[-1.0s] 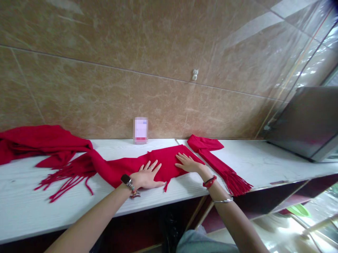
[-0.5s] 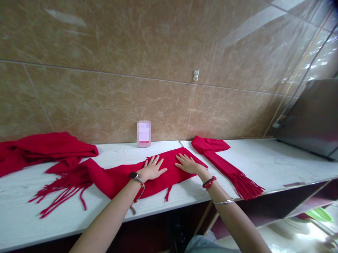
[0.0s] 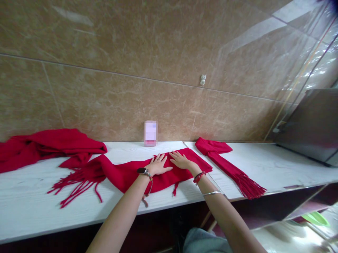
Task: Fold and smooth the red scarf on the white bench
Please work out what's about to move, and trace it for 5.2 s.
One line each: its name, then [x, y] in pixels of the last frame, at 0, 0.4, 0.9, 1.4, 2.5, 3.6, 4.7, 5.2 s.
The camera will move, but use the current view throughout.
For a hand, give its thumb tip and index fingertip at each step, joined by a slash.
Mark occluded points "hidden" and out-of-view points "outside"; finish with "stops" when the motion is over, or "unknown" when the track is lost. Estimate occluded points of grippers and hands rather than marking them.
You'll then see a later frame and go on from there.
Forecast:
red fringed scarf: [146, 174] [146, 173] [150, 172] [149, 170] [153, 173] [159, 167] [158, 165] [157, 167]
left hand: [173, 168]/[167, 156] [170, 168]/[163, 156] [160, 168]/[157, 155] unknown

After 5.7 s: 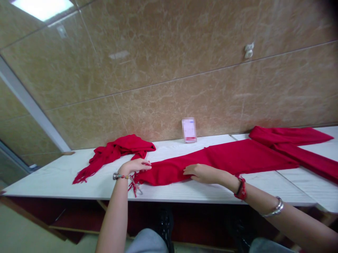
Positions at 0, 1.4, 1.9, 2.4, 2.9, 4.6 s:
red fringed scarf: [200, 162] [198, 165] [198, 165] [198, 166] [198, 166] [193, 167]
left hand: [150, 169]/[151, 168] [149, 172]/[151, 172] [153, 176]/[154, 173] [152, 168]/[153, 168] [152, 158]/[153, 160] unknown
right hand: [191, 176]/[182, 177] [158, 185]/[158, 187] [159, 186]/[158, 187] [158, 186]/[159, 187] [159, 186]/[159, 188] [151, 190]/[147, 187]

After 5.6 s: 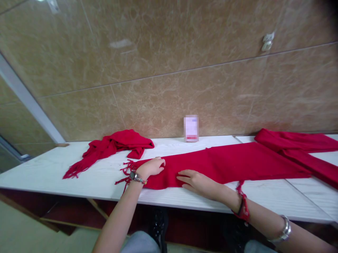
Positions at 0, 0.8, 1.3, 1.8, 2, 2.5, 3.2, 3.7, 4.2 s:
left hand: [163, 168]/[166, 167] [173, 160]/[174, 151] [178, 159]/[178, 157] [179, 160]/[179, 151] [179, 162]/[176, 148] [163, 171]/[168, 166] [150, 165]/[150, 157] [153, 176]/[159, 163] [154, 166]/[156, 158]
right hand: [181, 185]/[175, 179] [183, 184]/[177, 182] [185, 185]/[176, 181] [185, 185]/[178, 177] [185, 186]/[178, 174] [183, 185]/[177, 174] [167, 184]/[162, 177] [167, 186]/[162, 180] [167, 186]/[162, 180]

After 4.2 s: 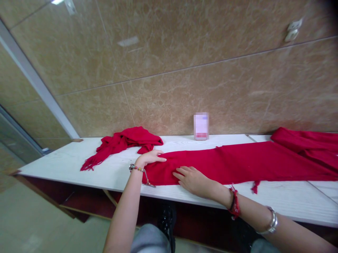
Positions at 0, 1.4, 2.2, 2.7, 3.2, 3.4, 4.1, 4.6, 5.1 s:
left hand: [164, 162]/[166, 154] [145, 170]/[148, 157] [137, 170]/[141, 166] [150, 175]/[158, 174] [156, 174]/[163, 173] [152, 173]/[164, 171] [155, 167]/[160, 170] [151, 174]/[157, 177] [156, 179]/[159, 178]
right hand: [178, 182]/[173, 176] [173, 175]/[167, 174] [172, 175]/[166, 175] [181, 174]/[175, 173] [196, 176]/[194, 178] [204, 176]/[202, 177] [209, 174]/[206, 176] [211, 175]/[204, 173] [209, 185]/[200, 178]

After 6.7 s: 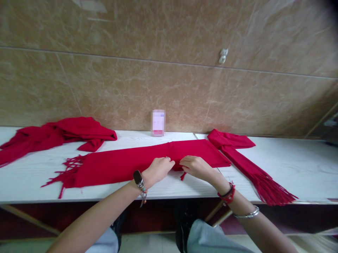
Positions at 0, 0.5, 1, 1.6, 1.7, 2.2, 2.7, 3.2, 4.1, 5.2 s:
left hand: [168, 166]/[171, 167] [167, 166]/[171, 168] [159, 159]/[165, 161] [171, 160]/[171, 152] [171, 163]/[170, 154] [143, 158]/[144, 155] [111, 162]/[112, 155] [85, 165]/[90, 159] [88, 150]/[97, 142] [70, 184]/[82, 172]
right hand: [183, 166]/[180, 168] [185, 164]/[186, 168] [192, 162]/[192, 167] [178, 155]/[177, 144] [176, 159]/[175, 150] [168, 154]/[169, 144] [136, 161]/[138, 152] [125, 154]/[127, 147] [114, 162]/[114, 152] unknown

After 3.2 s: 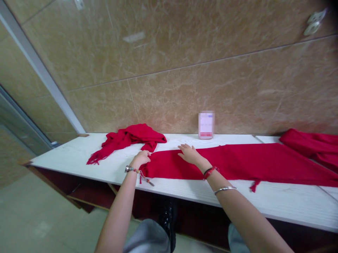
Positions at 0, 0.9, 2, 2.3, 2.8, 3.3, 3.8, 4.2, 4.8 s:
red fringed scarf: [213, 162] [212, 162] [214, 162] [214, 161] [214, 162] [214, 161] [208, 161] [208, 160] [206, 159]
left hand: [149, 160]/[151, 156] [151, 149]/[155, 142] [145, 174]/[150, 166] [155, 159]/[153, 153] [162, 153]/[162, 148] [165, 160]/[161, 154] unknown
right hand: [179, 154]/[178, 147] [171, 161]/[169, 152] unknown

